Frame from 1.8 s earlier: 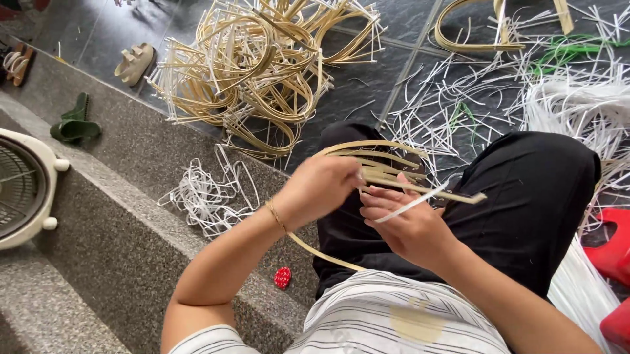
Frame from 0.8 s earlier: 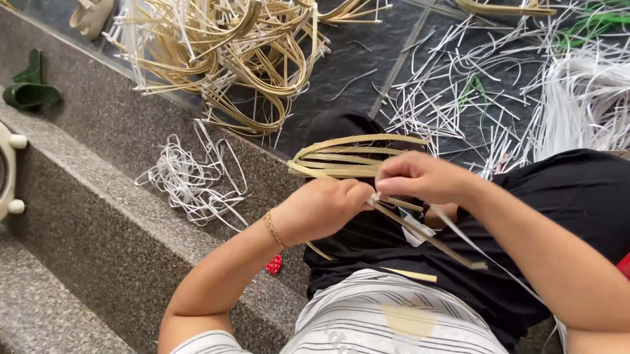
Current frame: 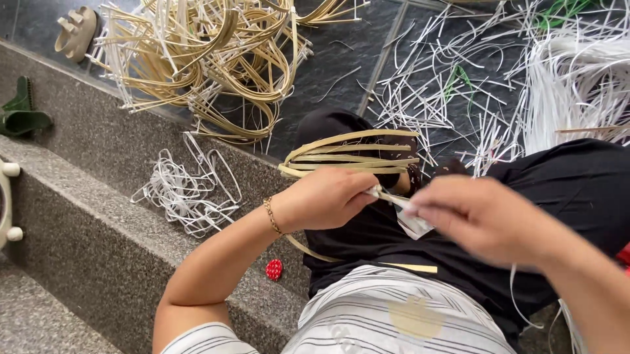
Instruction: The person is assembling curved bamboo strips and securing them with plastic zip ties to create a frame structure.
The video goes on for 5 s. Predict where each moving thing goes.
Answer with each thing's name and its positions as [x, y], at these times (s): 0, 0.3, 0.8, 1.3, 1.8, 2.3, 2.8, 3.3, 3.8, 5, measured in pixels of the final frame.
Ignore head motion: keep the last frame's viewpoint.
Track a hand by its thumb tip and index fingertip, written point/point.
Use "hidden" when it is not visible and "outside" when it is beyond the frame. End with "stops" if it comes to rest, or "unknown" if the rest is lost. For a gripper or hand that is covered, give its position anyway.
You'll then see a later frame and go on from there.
curved bamboo frame with crossbar: [379, 196] [386, 218] [396, 223] [401, 229] [403, 226] [401, 223] [395, 195] [392, 229] [401, 206] [406, 221]
long white plastic strip: [513, 275] [446, 263] [456, 280] [530, 239] [561, 205] [405, 209] [517, 251] [515, 311] [404, 231] [502, 183]
left hand: [374, 203]/[369, 195] [379, 221]/[378, 212] [388, 226]/[380, 220] [395, 235]/[388, 226] [393, 225]/[401, 222] [394, 225]/[392, 221] [380, 195]/[377, 199] [384, 232]/[375, 223] [395, 217]/[384, 211] [399, 228]/[386, 216]
right hand: [417, 219]/[405, 216] [387, 212]/[375, 213] [388, 220]/[377, 221] [394, 209]/[385, 220] [435, 225]/[420, 198] [407, 209]/[398, 218] [413, 252]/[394, 232] [403, 224]/[385, 209] [414, 264]/[412, 257] unknown

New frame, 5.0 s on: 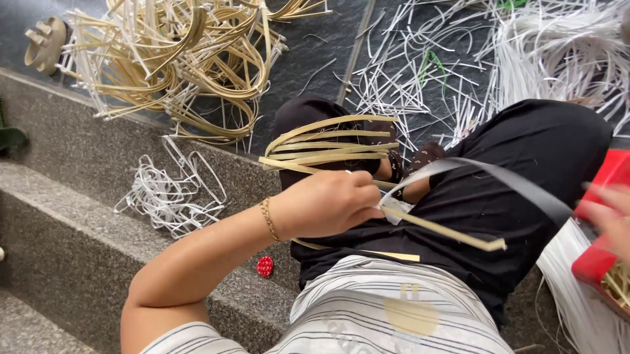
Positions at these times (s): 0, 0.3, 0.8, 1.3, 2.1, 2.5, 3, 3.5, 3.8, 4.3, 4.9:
curved bamboo frame with crossbar: [384, 210] [383, 243] [380, 227] [385, 215] [389, 206] [389, 213] [390, 216] [392, 201] [389, 198] [388, 227] [392, 202]
long white plastic strip: [472, 165] [579, 237] [398, 204] [396, 196] [403, 197] [398, 204] [396, 196] [387, 212] [404, 227] [485, 282] [397, 230]
left hand: [377, 217]/[365, 206] [375, 244]/[370, 233] [378, 230]/[366, 219] [380, 224]/[379, 210] [378, 214]/[368, 208] [389, 226]/[383, 213] [389, 225]/[381, 218] [384, 204]/[370, 204] [382, 203]/[368, 202] [390, 238]/[375, 227] [382, 211]/[378, 210]

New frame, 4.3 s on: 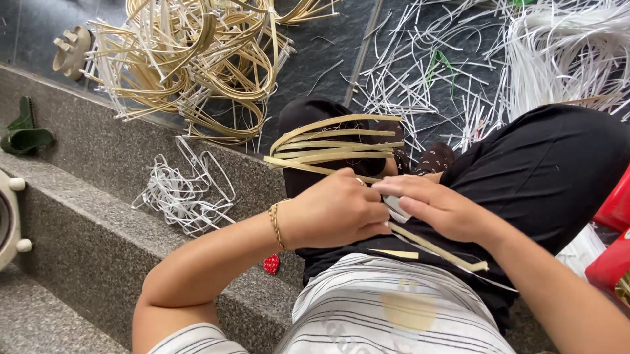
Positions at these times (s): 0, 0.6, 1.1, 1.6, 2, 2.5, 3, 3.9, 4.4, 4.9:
curved bamboo frame with crossbar: [384, 224] [388, 200] [390, 203] [382, 197] [382, 202] [376, 198] [371, 196] [363, 191] [360, 194] [357, 200]
long white plastic strip: [482, 278] [394, 228] [393, 230] [392, 217] [408, 197] [398, 206] [393, 224] [390, 220] [389, 227] [397, 218]
left hand: [386, 235]/[371, 224] [378, 208]/[374, 208] [379, 206]/[371, 208] [371, 193]/[360, 198] [380, 207]/[364, 209] [374, 198]/[366, 202] [374, 202]/[366, 202] [374, 205]/[365, 204] [383, 209]/[374, 206] [387, 222]/[382, 219]
right hand: [392, 206]/[387, 204] [403, 255]/[392, 251] [403, 262]/[389, 257] [410, 243]/[398, 234] [418, 206]/[408, 207] [419, 217]/[411, 215] [416, 239]/[407, 241] [408, 233]/[398, 237] [398, 256]/[391, 256] [401, 231]/[389, 239]

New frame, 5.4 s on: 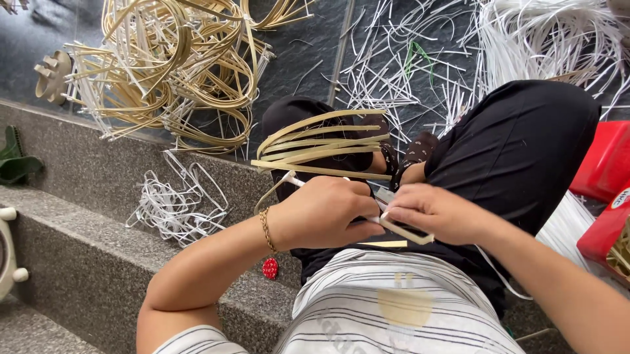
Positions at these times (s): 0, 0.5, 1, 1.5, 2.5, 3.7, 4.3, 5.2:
curved bamboo frame with crossbar: [340, 201] [334, 200] [326, 193] [322, 192] [315, 192] [312, 190] [312, 183] [273, 180]
long white plastic strip: [387, 212] [393, 209] [382, 223] [379, 226] [393, 200] [394, 201] [387, 219] [337, 121]
left hand: [377, 235]/[370, 218] [375, 225]/[362, 221] [375, 216]/[363, 211] [373, 213]/[365, 211] [377, 220]/[365, 218] [379, 225]/[366, 219] [384, 215]/[373, 212] [335, 141]/[335, 133]
right hand: [390, 216]/[388, 226] [405, 219]/[405, 225] [398, 246]/[391, 244] [386, 252]/[374, 256] [400, 204]/[393, 216] [400, 206]/[400, 219] [398, 244]/[389, 242] [382, 207]/[390, 200]

